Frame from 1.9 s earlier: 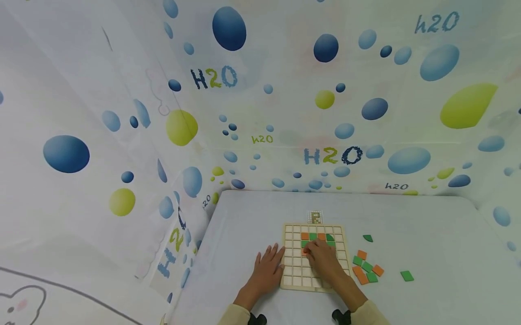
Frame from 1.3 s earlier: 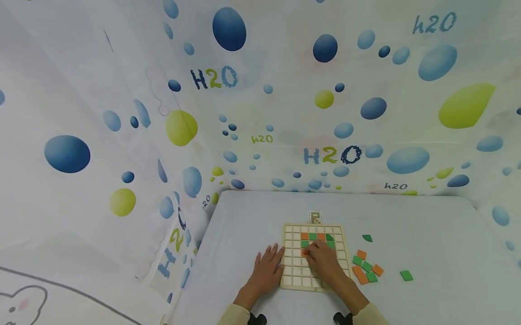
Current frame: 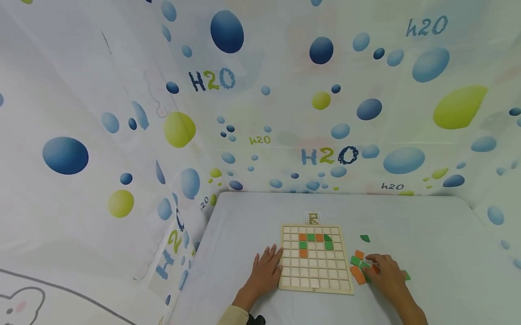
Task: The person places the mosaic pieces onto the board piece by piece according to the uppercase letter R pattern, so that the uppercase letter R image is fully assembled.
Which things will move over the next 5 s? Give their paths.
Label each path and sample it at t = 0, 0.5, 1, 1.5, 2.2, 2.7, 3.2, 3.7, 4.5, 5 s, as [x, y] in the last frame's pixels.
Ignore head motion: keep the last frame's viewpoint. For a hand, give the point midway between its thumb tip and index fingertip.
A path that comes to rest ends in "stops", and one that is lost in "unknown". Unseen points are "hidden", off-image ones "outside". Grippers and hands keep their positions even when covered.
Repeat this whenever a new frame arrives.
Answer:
green square tile: [364, 266] [362, 263] [367, 262] [367, 255] [359, 243] [335, 242] [313, 252] stops
right hand: [358, 264] [352, 261] [358, 261] [359, 254] [352, 243] [328, 241] [305, 252] [305, 256] [339, 242] [350, 245]

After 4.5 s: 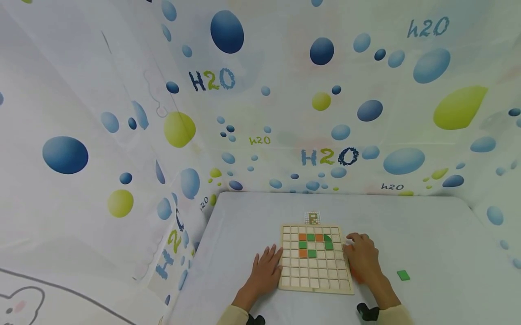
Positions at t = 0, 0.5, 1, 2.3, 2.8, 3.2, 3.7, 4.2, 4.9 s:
orange square tile: [355, 248] [356, 248] [357, 246] [329, 256] [321, 252] stops
right hand: [339, 242] [350, 245] [351, 246] [321, 254] [313, 256] [313, 257] [338, 241] [353, 239] [355, 237]

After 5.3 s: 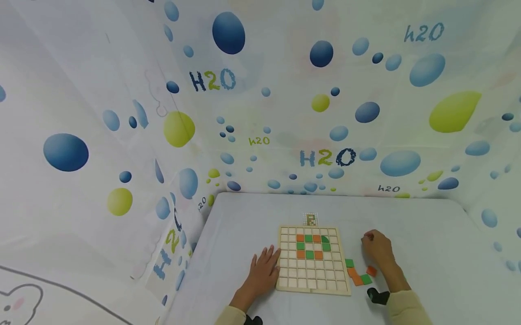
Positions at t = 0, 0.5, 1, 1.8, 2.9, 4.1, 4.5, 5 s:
green quarter-circle tile: [362, 240] [364, 243] [363, 244] [353, 249] [328, 253] stops
right hand: [360, 239] [357, 245] [355, 245] [344, 249] [319, 257] [323, 255] [350, 257] [387, 270]

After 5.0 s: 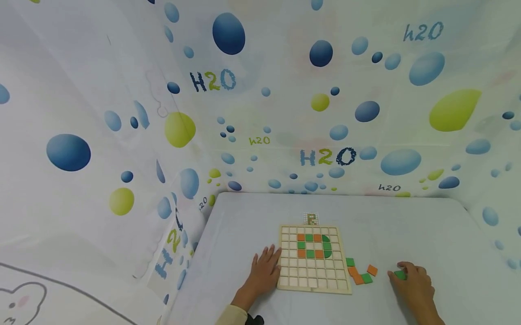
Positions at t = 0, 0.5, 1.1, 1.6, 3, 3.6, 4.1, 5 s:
green square tile: [400, 274] [394, 270] [387, 262] [368, 250] [302, 262] stops
right hand: [388, 268] [385, 270] [380, 262] [360, 250] [294, 265] [296, 266] [334, 256] [371, 269]

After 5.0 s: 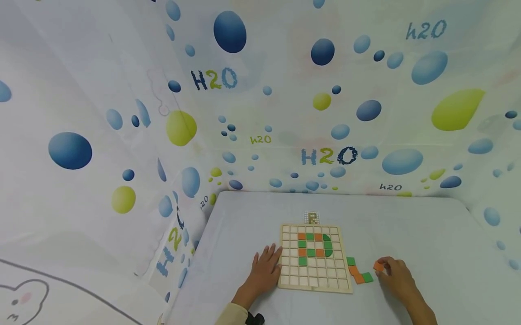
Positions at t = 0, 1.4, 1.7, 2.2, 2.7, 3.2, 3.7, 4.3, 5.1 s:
orange square tile: [379, 267] [360, 253] [354, 250] [326, 256] [312, 261] stops
green square tile: [367, 277] [367, 277] [367, 277] [367, 277] [367, 277] [367, 277] [367, 277] [371, 274] [376, 270]
right hand: [372, 268] [353, 253] [347, 249] [318, 256] [303, 265] [303, 265] [308, 266] [354, 272] [358, 268]

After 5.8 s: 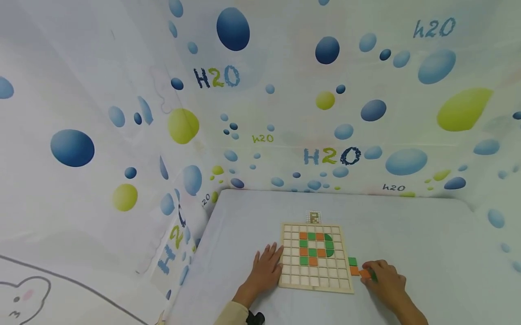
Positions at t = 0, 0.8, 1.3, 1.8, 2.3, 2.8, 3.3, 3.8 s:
orange square tile: [365, 274] [361, 269] [322, 262] [303, 269] stops
right hand: [355, 274] [352, 269] [313, 263] [294, 271] [294, 273] [298, 272] [330, 257] [354, 255]

